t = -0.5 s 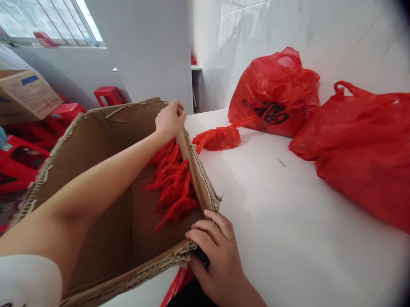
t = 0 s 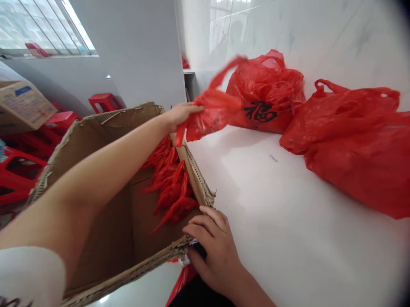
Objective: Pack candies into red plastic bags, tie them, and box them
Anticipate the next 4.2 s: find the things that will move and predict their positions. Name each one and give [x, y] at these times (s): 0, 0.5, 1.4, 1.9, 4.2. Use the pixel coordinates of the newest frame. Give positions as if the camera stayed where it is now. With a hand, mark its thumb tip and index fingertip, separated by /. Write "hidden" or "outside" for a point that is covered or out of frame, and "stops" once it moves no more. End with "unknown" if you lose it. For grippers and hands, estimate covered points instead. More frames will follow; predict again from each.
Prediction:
open cardboard box: [122, 200] [109, 201] [117, 191] [116, 192] [129, 168]
small tied red bag: [211, 113] [156, 197] [172, 204] [179, 208] [179, 191]
left hand: [201, 111]/[205, 113] [164, 193]/[166, 198] unknown
right hand: [194, 245]/[183, 233] [190, 244]/[180, 231] [191, 242]/[182, 231] [189, 240]/[182, 230] [190, 224]/[185, 224]

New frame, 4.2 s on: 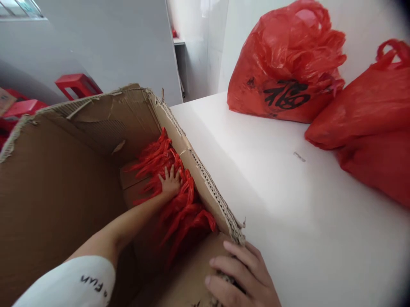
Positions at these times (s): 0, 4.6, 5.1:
right hand: [219, 289]/[209, 284] outside unknown

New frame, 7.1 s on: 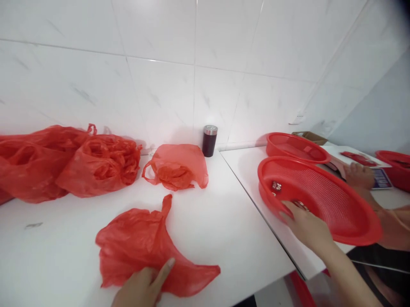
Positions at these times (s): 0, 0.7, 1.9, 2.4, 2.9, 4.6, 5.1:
thin red plastic bag: hidden [136, 278] outside outside [263, 257] [229, 252] [220, 263]
red plastic colander basket: [317, 200] [292, 197] stops
red candy packets: [300, 207] [300, 207] [281, 208] [263, 192] [251, 181] [197, 236] [197, 236]
red and white wrapped candy: [276, 187] [276, 187] [276, 187] [276, 187] hidden [253, 183] [264, 181]
right hand: [281, 209]/[281, 200] [179, 233]/[172, 234] [273, 202]/[267, 190] unknown

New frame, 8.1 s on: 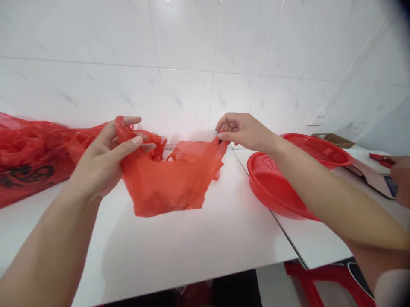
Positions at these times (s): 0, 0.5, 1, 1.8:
thin red plastic bag: [170, 183] [173, 201] [173, 212] [176, 218]
left hand: [144, 138]/[141, 121] [184, 158]/[180, 174] [174, 196]/[180, 201] [146, 212]/[151, 220]
right hand: [220, 136]/[220, 131] [177, 157]/[170, 152] [178, 180]/[170, 174] [209, 187]/[211, 195]

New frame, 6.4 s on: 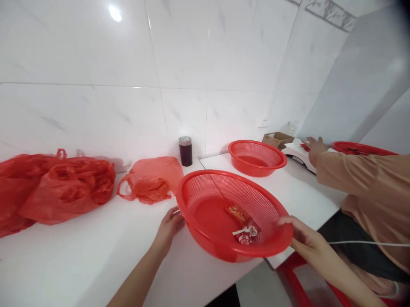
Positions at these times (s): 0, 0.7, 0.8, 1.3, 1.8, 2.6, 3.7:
thin red plastic bag: [151, 189] [151, 189] [148, 192] [150, 226] [145, 220] [143, 239] [163, 265]
red plastic colander basket: [232, 213] [230, 188] stops
bunch of wrapped candies and lollipops: [243, 225] [243, 225] [243, 225] [243, 225] [243, 225] [243, 225] [226, 202]
left hand: [185, 213]/[184, 207] [155, 233]/[158, 233] [154, 234]/[157, 234] [131, 230]/[141, 221] [68, 253]/[59, 244] [100, 277]/[95, 276] [103, 277]/[108, 272]
right hand: [282, 234]/[276, 225] [165, 210]/[161, 209] [154, 205]/[152, 197] [151, 212]/[152, 212] [176, 198]/[177, 208] [141, 241]/[135, 243] [230, 215]/[226, 193]

